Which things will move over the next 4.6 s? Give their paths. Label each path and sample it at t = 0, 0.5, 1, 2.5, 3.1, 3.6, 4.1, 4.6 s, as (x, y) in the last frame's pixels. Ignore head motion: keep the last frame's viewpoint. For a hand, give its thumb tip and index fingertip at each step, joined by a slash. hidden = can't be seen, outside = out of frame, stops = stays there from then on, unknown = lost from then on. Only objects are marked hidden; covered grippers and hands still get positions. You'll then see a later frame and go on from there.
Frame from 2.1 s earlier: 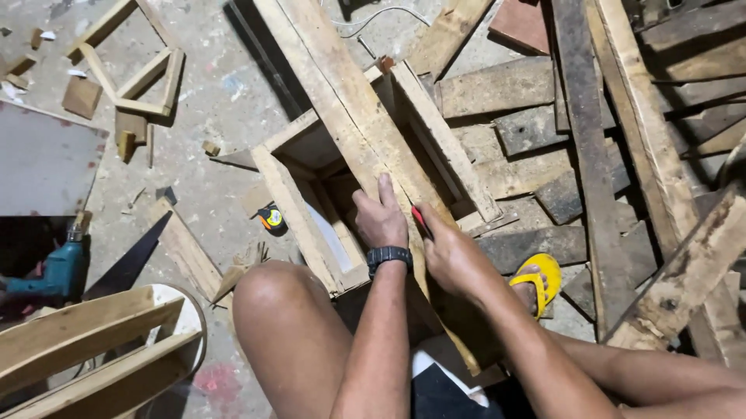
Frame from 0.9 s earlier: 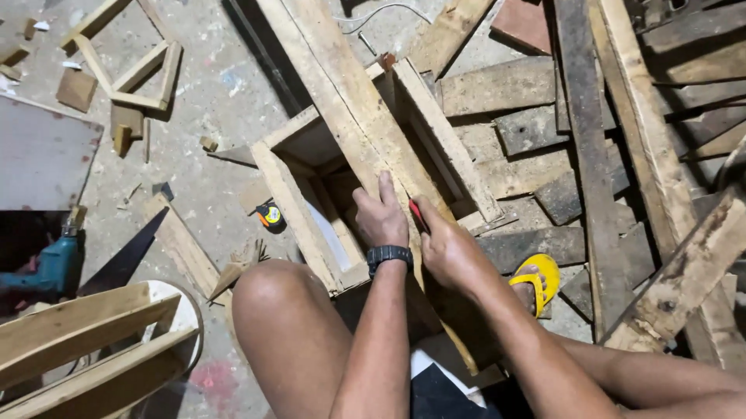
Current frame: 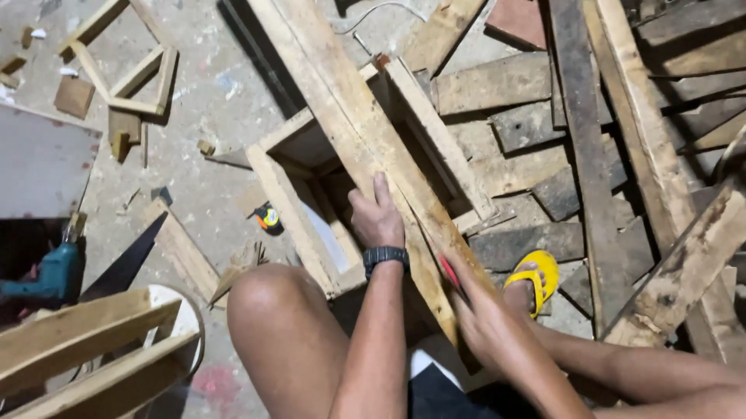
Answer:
hand saw with red and black handle: (444, 263) (415, 219) (436, 247) (422, 218) (416, 211) (452, 258) (488, 305) (449, 255)
right hand: (462, 303)/(455, 255) (429, 254)/(421, 212) (451, 283)/(443, 234) (435, 248)/(426, 210) (429, 242)/(423, 199) (467, 294)/(460, 250) (519, 361)/(498, 307) (466, 294)/(456, 243)

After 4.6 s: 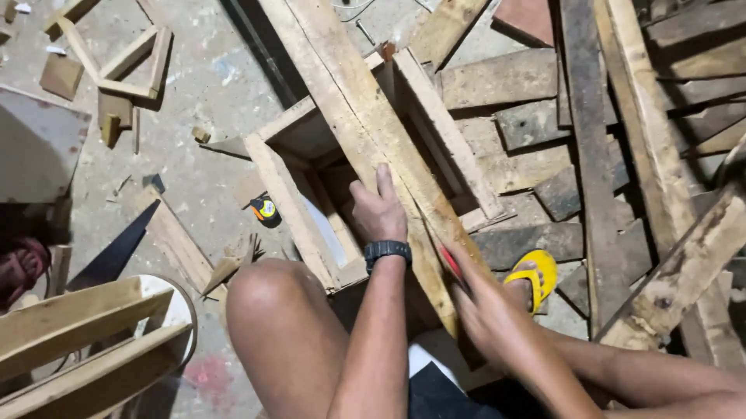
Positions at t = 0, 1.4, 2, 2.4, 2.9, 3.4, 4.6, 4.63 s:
hand saw with red and black handle: (446, 255) (478, 307) (446, 254) (426, 219) (482, 300) (472, 287) (427, 229) (437, 239)
right hand: (462, 295)/(453, 244) (497, 357)/(480, 306) (461, 293)/(451, 242) (438, 251)/(435, 207) (502, 353)/(488, 301) (487, 332)/(481, 282) (438, 267)/(429, 223) (449, 280)/(439, 235)

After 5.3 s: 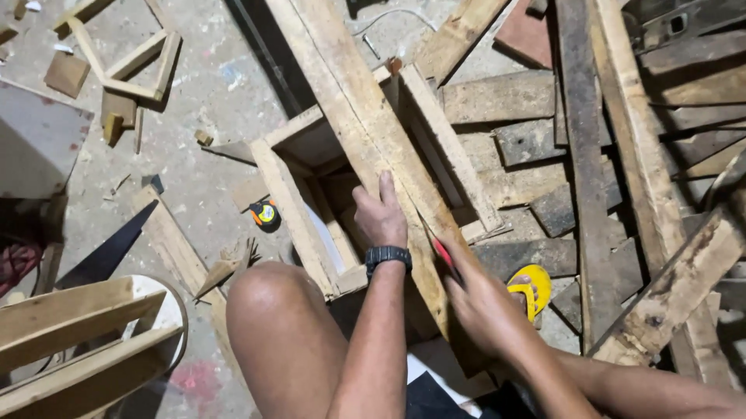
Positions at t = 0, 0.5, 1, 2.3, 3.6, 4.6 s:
hand saw with red and black handle: (437, 244) (421, 216) (484, 294) (499, 320) (501, 322) (509, 325)
right hand: (451, 286)/(447, 234) (431, 242)/(422, 201) (496, 338)/(489, 295) (527, 376)/(510, 319) (525, 385)/(512, 319) (536, 390)/(524, 326)

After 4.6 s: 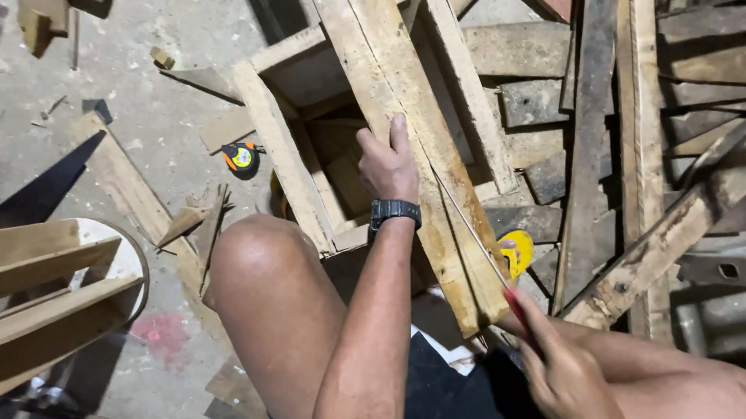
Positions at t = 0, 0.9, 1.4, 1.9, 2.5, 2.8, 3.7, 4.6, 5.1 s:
hand saw with red and black handle: (506, 289) (445, 182) (477, 249) (492, 272) (493, 274) (439, 183) (448, 202) (495, 281) (462, 226)
right hand: (525, 352)/(522, 291) (454, 225)/(442, 175) (492, 294)/(486, 243) (512, 331)/(506, 276) (510, 331)/(505, 274) (450, 217)/(445, 177) (459, 242)/(458, 192) (515, 339)/(510, 284) (478, 269)/(471, 215)

